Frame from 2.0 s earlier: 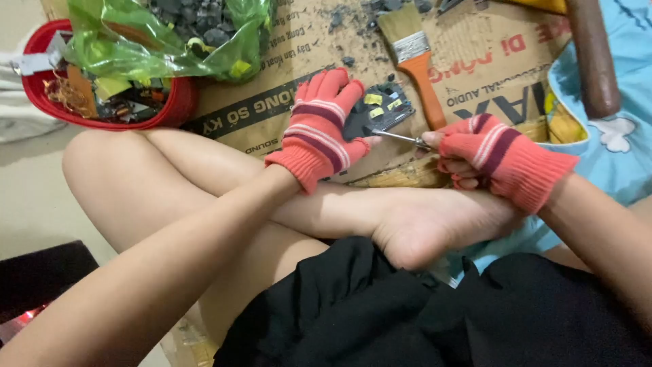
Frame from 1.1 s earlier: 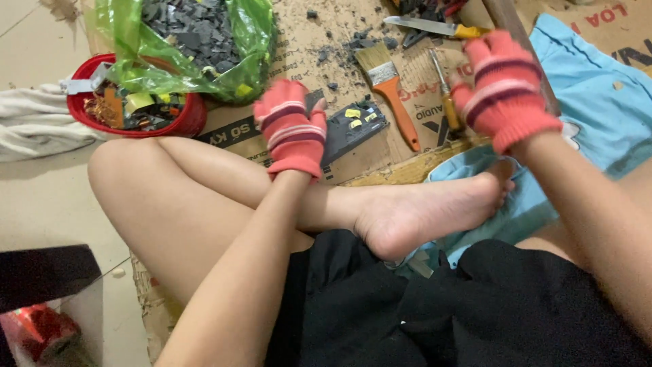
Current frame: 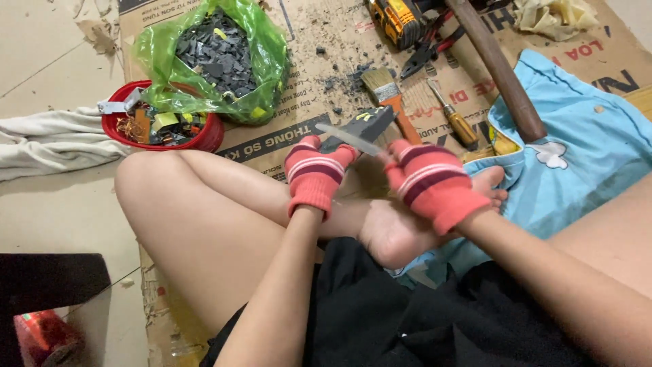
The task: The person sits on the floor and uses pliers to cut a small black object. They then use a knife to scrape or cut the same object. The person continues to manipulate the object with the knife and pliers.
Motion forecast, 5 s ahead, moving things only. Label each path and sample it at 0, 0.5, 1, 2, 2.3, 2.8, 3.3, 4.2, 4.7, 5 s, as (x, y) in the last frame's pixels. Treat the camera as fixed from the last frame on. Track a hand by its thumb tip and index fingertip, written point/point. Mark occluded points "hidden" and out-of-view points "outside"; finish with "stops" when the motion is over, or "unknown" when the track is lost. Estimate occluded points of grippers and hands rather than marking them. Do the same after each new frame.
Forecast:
black plastic electronic part: (362, 129) (360, 128) (363, 127) (359, 130) (365, 130) (364, 128) (367, 135) (355, 134) (353, 142) (364, 141)
yellow-handled knife: (371, 149) (367, 150) (366, 142) (421, 119) (398, 154) (388, 146) (414, 153) (368, 152) (374, 118) (400, 108)
left hand: (352, 157)/(325, 141) (353, 154)/(325, 141) (356, 151)/(326, 141) (348, 149)/(322, 143) (358, 149)/(323, 143) (352, 149)/(325, 144) (361, 162)/(331, 146) (362, 165)/(331, 149) (358, 173)/(329, 152) (360, 176)/(329, 153)
right hand: (389, 166)/(390, 155) (382, 158)/(382, 174) (376, 146)/(381, 154) (438, 132)/(434, 131) (416, 159)/(410, 166) (400, 152)/(403, 154) (422, 157)/(418, 162) (383, 155)/(394, 152) (388, 131)/(400, 131) (408, 133)/(408, 117)

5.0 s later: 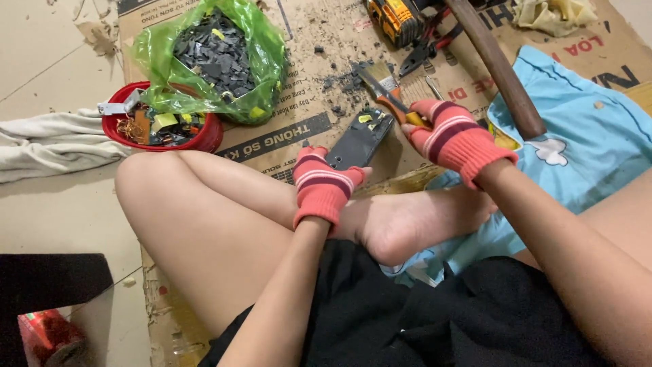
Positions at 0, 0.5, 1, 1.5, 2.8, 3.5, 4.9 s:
black plastic electronic part: (361, 140) (372, 131) (370, 123) (367, 121) (370, 119) (368, 116) (358, 116)
yellow-handled knife: (394, 102) (382, 128) (361, 151) (358, 137) (378, 141) (361, 126) (358, 120)
left hand: (357, 174)/(326, 153) (355, 164)/(328, 136) (351, 158)/(325, 135) (351, 156)/(327, 139) (352, 143)/(331, 136) stops
right hand: (404, 131)/(404, 116) (393, 145)/(400, 158) (372, 158)/(388, 169) (371, 146)/(388, 156) (395, 151)/(406, 157) (370, 133)/(387, 141) (370, 123)/(383, 126)

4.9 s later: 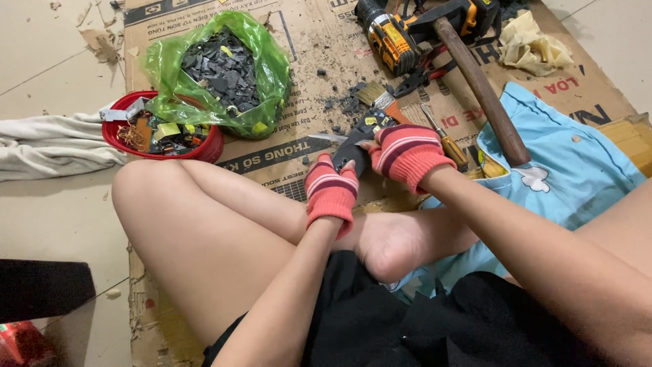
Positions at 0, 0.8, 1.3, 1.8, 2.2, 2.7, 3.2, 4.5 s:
black plastic electronic part: (360, 140) (367, 141) (364, 139) (366, 142) (361, 144) (359, 147) (361, 150) (387, 144)
yellow-handled knife: (361, 143) (389, 147) (393, 135) (389, 135) (379, 137) (365, 121) hidden (418, 121)
left hand: (350, 161)/(330, 158) (351, 162)/(334, 160) (366, 158)/(346, 163) (377, 161)/(354, 160) (374, 162)/(349, 157) (368, 163)/(341, 152) (362, 165)/(334, 151) (382, 178)/(359, 157)
right hand: (373, 146)/(383, 150) (413, 176)/(427, 155) (412, 138)/(436, 143) (415, 143)/(425, 143) (416, 148)/(414, 145) (393, 127)/(402, 126) (394, 119)/(405, 123) (421, 138)/(424, 137)

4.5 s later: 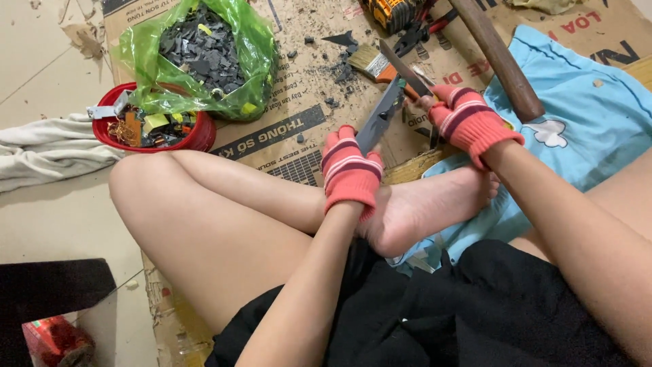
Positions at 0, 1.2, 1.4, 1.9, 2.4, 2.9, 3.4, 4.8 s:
yellow-handled knife: (416, 84) (391, 84) (389, 88) (386, 88) (391, 92) (372, 109) (398, 81) (387, 96)
right hand: (419, 103)/(425, 101) (402, 97)/(405, 107) (400, 98)/(403, 111) (399, 104)/(405, 118) (407, 114)/(408, 126) (382, 123)/(379, 144) (408, 99)/(410, 106) (399, 118)/(404, 126)

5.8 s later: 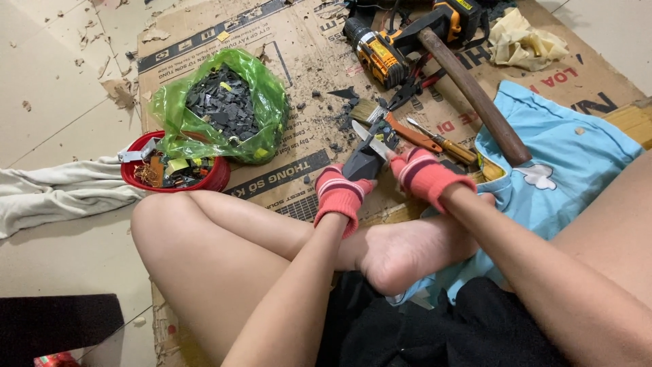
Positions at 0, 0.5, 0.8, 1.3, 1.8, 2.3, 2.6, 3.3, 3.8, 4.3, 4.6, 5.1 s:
yellow-handled knife: (380, 147) (385, 124) (384, 131) (381, 132) (380, 141) (377, 143) (375, 144) (378, 137) (367, 141) (369, 143) (413, 120) (399, 132)
right hand: (389, 163)/(395, 176) (395, 148)/(399, 156) (397, 144)/(406, 156) (389, 143)/(398, 157) (386, 150)/(398, 163) (380, 156)/(393, 166) (380, 162)/(389, 171) (387, 153)/(391, 164) (376, 154)/(385, 165) (379, 152)/(387, 162) (417, 129)/(431, 150) (398, 143)/(412, 154)

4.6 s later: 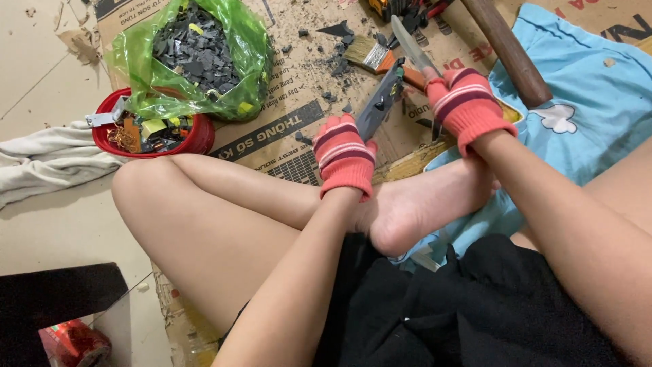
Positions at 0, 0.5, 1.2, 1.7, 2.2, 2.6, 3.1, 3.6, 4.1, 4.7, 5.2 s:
black plastic electronic part: (379, 102) (377, 109) (376, 110) (377, 110) (378, 111) (379, 113) (377, 114) (371, 117) (374, 116) stops
yellow-handled knife: (422, 63) (406, 79) (404, 82) (399, 92) (396, 100) (397, 107) (397, 112) (394, 101) (378, 94) (378, 104) (378, 114)
left hand: (384, 149)/(351, 134) (384, 150)/(348, 131) (388, 147)/(346, 124) (389, 147)/(344, 121) (392, 147)/(343, 117) (394, 148)/(342, 115) (394, 149)/(341, 112) (369, 161)/(346, 156) (376, 153)/(351, 152) (379, 149)/(351, 147) (380, 150)/(351, 147)
right hand: (427, 74)/(442, 99) (405, 92)/(421, 105) (404, 98)/(424, 111) (401, 107)/(423, 120) (400, 115)/(420, 125) (405, 122)/(422, 133) (409, 130)/(422, 140) (406, 115)/(420, 125) (392, 96)/(407, 113) (393, 115)/(407, 127) (388, 122)/(404, 138)

